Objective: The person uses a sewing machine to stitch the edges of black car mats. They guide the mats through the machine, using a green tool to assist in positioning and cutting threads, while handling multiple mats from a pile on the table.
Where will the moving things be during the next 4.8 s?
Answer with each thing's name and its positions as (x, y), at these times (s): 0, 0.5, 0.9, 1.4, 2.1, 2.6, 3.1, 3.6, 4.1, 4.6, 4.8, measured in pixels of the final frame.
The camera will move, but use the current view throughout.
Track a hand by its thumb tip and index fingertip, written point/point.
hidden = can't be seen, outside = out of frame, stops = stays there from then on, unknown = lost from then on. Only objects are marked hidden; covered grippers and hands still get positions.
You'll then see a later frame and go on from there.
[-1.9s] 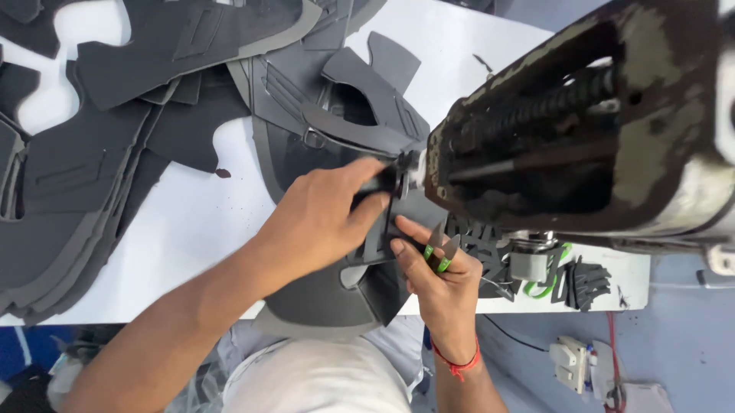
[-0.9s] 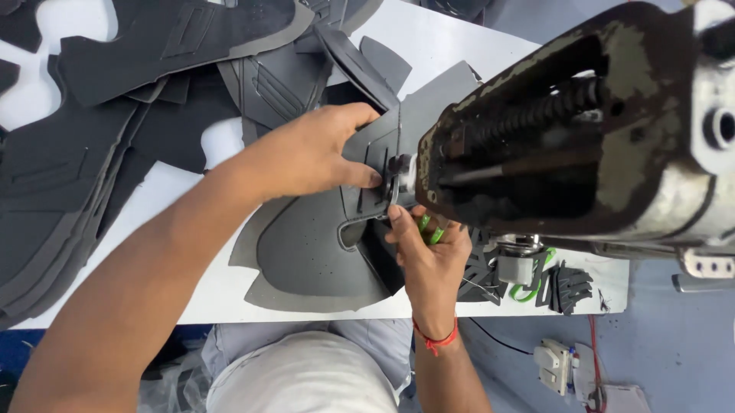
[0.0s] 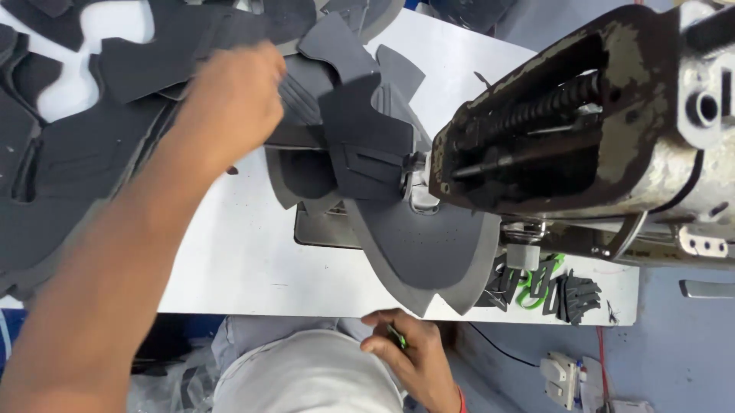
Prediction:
green thread snips: (396, 336) (352, 269) (315, 212) (324, 279) (453, 241) (445, 244) (453, 230) (494, 282) (454, 249) (465, 238) (462, 241)
black mat piece with grey edge: (396, 195) (388, 186) (377, 189) (388, 208) (386, 219) (391, 204) (395, 164) (341, 201) (357, 236) (374, 250) (374, 245)
black mat piece with grey edge: (293, 138) (283, 137) (220, 105) (268, 45) (313, 31) stops
left hand: (276, 96)/(280, 98) (321, 128)/(323, 99) (274, 169)/(276, 159) (236, 78)/(244, 42) (394, 229)/(394, 181) (395, 223)/(392, 164) (399, 199)/(397, 127) (376, 264)/(362, 287) (376, 226)/(375, 165) (383, 235)/(372, 179) (382, 229)/(372, 175)
right hand: (365, 342)/(371, 326) (391, 288)/(372, 281) (317, 225)/(317, 220) (304, 271)/(314, 247) (430, 228)/(433, 206) (414, 231)/(425, 205) (427, 207)/(425, 204) (475, 250)/(482, 236) (422, 243)/(436, 209) (439, 225)/(441, 217) (431, 229)/(439, 208)

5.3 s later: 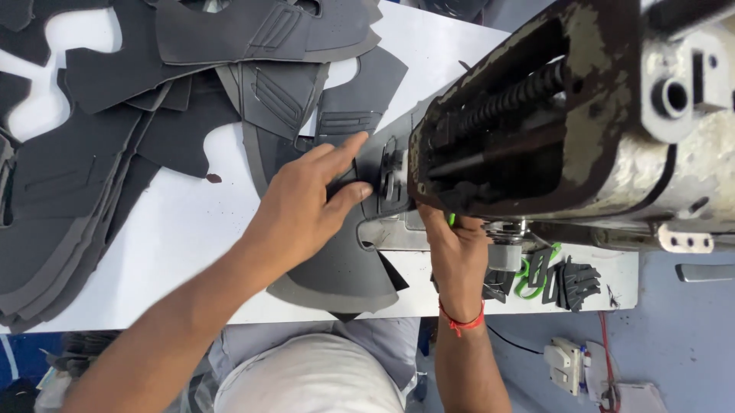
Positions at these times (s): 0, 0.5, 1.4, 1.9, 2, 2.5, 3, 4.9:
green thread snips: (451, 219) (449, 241) (445, 287) (447, 259) (453, 249) (456, 220) (467, 195) hidden
black mat piece with grey edge: (356, 224) (344, 209) (377, 203) (358, 202) (358, 204) (359, 176) (386, 99) (331, 158)
left hand: (369, 191)/(362, 130) (375, 167)/(399, 119) (370, 207)/(367, 198) (361, 243)/(358, 170) (361, 239)/(362, 165) (367, 203)/(368, 129) (380, 162)/(393, 91) (16, 397)/(25, 354)
right hand: (430, 207)/(424, 201) (478, 198)/(488, 176) (412, 271)/(426, 247) (420, 252)/(429, 230) (425, 236)/(432, 215) (432, 196)/(432, 196) (444, 194)/(441, 178) (463, 178)/(460, 168)

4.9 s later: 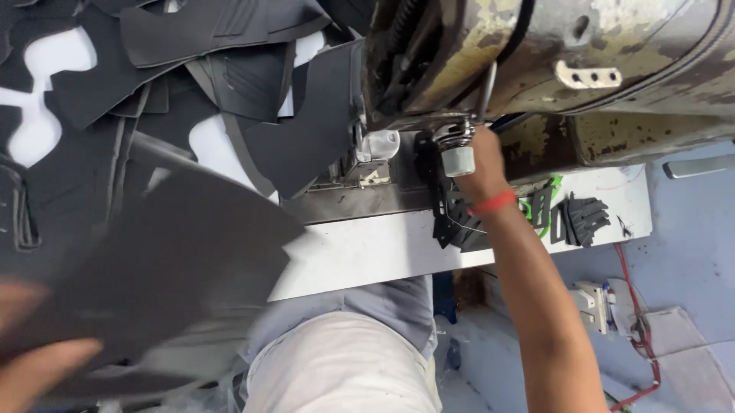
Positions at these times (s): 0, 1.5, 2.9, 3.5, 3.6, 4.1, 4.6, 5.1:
green thread snips: hidden (444, 265) (406, 216) (409, 197) (408, 201) (410, 176) (444, 182) (401, 310)
black mat piece with grey edge: (161, 275) (361, 265) (334, 233) (336, 217) (335, 216) (336, 186) (343, 164) (354, 146)
left hand: (67, 341)/(71, 309) (360, 253)/(372, 225) (350, 167)/(340, 165) (357, 166)/(334, 126) (357, 164)/(338, 121) (356, 153)/(338, 90) (347, 146)/(335, 101) (346, 143)/(308, 118)
right hand: (451, 136)/(446, 128) (422, 259)/(416, 242) (366, 225)/(369, 195) (372, 202)/(379, 191) (371, 203)/(388, 194) (374, 174)/(395, 164) (413, 165)/(423, 163) (366, 307)/(370, 300)

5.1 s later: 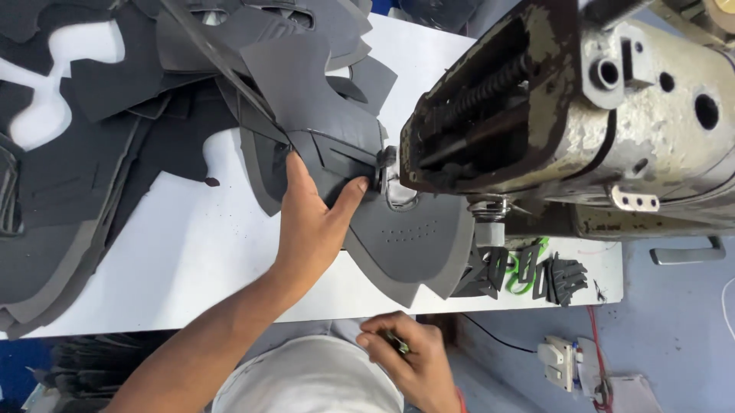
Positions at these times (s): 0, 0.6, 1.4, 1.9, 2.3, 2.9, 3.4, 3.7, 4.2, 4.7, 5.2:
green thread snips: (396, 342) hidden hidden (365, 269) (428, 220) (423, 235) (423, 220) (425, 213) (410, 261) (431, 233) (432, 226)
black mat piece with grey edge: (218, 57) (187, 70) (197, 119) (174, 149) stops
black mat piece with grey edge: (367, 184) (361, 192) (361, 192) (361, 207) (353, 221) (356, 206) (359, 184) (356, 165) (319, 217) (346, 228) (354, 223)
left hand: (361, 181)/(323, 151) (305, 168)/(231, 109) (194, 180)/(191, 129) (351, 195)/(352, 134) (371, 209)/(341, 182) (372, 226)/(355, 157) (374, 205)/(357, 132) (355, 158)/(345, 124) (376, 361)/(400, 338) (359, 234)/(348, 178) (360, 219)/(346, 163)
right hand: (363, 337)/(366, 330) (372, 286)/(356, 286) (286, 198)/(280, 210) (343, 253)/(364, 208) (404, 210)/(400, 189) (394, 231)/(401, 199) (393, 209)/(402, 184) (399, 198)/(400, 210) (383, 258)/(400, 208) (403, 228)/(413, 191) (405, 215)/(410, 188)

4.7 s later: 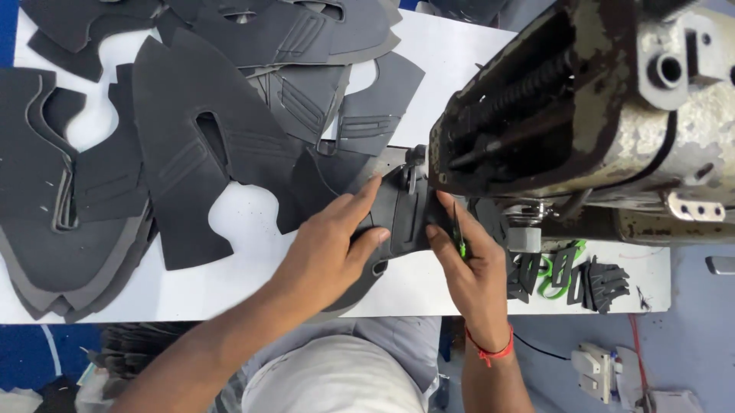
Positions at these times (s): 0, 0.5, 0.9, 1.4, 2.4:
green thread snips: (461, 239) (462, 231) (468, 214) (470, 227) (476, 256)
black mat piece with grey edge: (373, 229) (382, 225) (383, 211) (368, 199) (390, 186)
left hand: (387, 236)/(378, 178) (388, 221)/(376, 163) (389, 190)/(384, 136) (390, 156)/(405, 104) (393, 200)/(387, 193)
right hand: (432, 232)/(443, 194) (434, 218)/(441, 191) (444, 197)/(439, 193) (459, 201)/(472, 180) (441, 243)/(452, 223)

